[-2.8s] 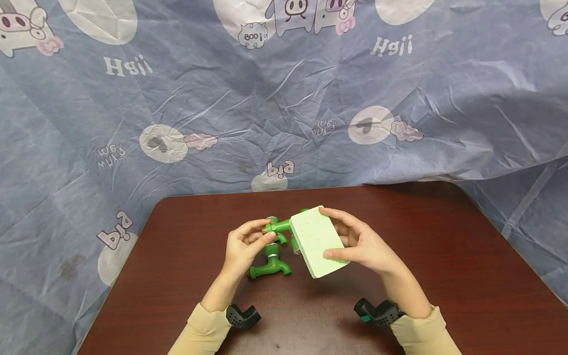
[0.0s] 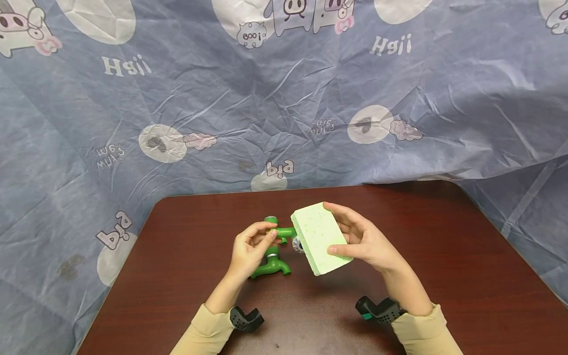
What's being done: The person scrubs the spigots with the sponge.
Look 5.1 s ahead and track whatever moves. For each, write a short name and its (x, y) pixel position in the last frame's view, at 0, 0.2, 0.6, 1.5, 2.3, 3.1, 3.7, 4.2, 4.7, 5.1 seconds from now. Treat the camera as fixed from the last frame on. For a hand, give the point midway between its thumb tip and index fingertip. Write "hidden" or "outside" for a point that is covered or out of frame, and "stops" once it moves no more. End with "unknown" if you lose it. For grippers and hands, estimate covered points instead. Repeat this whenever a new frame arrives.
green spigot: (290, 233) (290, 233) (289, 233) (288, 232) (287, 230) (287, 230) (281, 229) (284, 222) (280, 220) (280, 220)
left hand: (283, 231) (282, 230) (281, 229) (280, 228) (278, 228) (277, 228) (275, 226) (269, 223) stops

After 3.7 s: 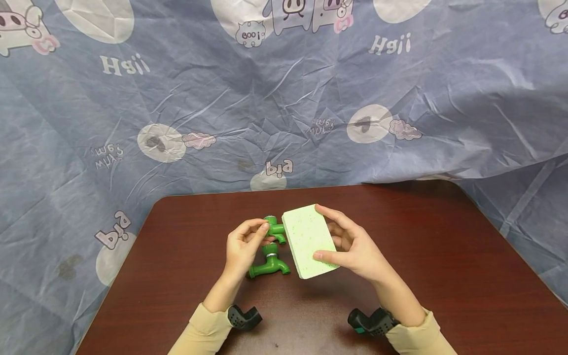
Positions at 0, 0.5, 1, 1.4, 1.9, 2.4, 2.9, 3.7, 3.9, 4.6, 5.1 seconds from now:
pale green sponge: (310, 241) (326, 234) (321, 232) (320, 232) (324, 228) (327, 226) (326, 227) (329, 226) (330, 226) (333, 224) (335, 223)
green spigot: (280, 229) (283, 222) (278, 220) (278, 220) (276, 220) (266, 217) (237, 213) (214, 219) (213, 225) (216, 232) (218, 229)
left hand: (274, 226) (268, 223) (264, 220) (265, 220) (262, 219) (250, 215) (222, 210) (200, 215) (200, 220) (204, 225) (204, 225)
right hand: (322, 232) (337, 225) (331, 224) (330, 223) (335, 220) (338, 218) (338, 219) (340, 217) (341, 217) (345, 216) (347, 214)

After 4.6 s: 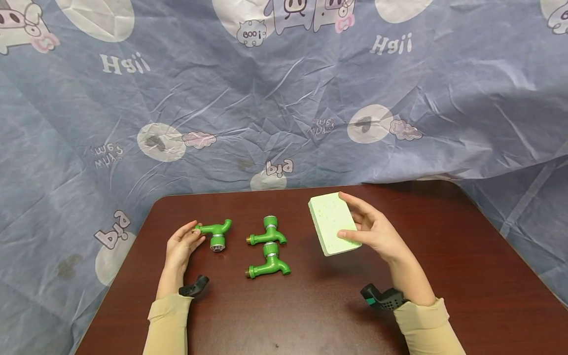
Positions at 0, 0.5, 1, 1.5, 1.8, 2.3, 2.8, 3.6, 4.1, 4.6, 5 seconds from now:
green spigot: (270, 234) (270, 234) (270, 234) (270, 234) (270, 234) (270, 234) (270, 234) (270, 233) (270, 233) (271, 228) (282, 229)
left hand: (204, 225) (204, 224) (201, 227) (203, 220) (217, 216) (244, 224) (259, 235) (262, 238) (261, 239) (262, 237) (270, 237)

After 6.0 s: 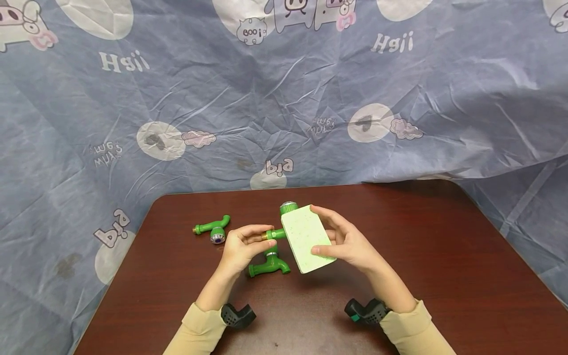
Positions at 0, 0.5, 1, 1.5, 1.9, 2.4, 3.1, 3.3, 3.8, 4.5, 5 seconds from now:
green spigot: (282, 230) (283, 227) (281, 228) (286, 212) (284, 224) (287, 212) (284, 224) (281, 229) stops

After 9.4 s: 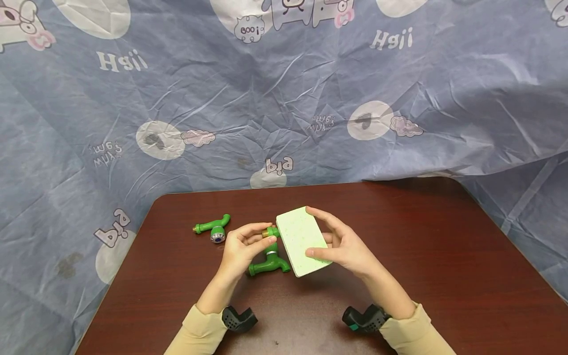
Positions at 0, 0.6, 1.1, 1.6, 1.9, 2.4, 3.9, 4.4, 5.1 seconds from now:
pale green sponge: (303, 241) (308, 237) (306, 240) (303, 241) (305, 242) (312, 234) stops
green spigot: (275, 232) (279, 231) (276, 228) (276, 231) (273, 229) (285, 230) stops
right hand: (313, 232) (318, 228) (316, 232) (314, 232) (315, 234) (322, 226) stops

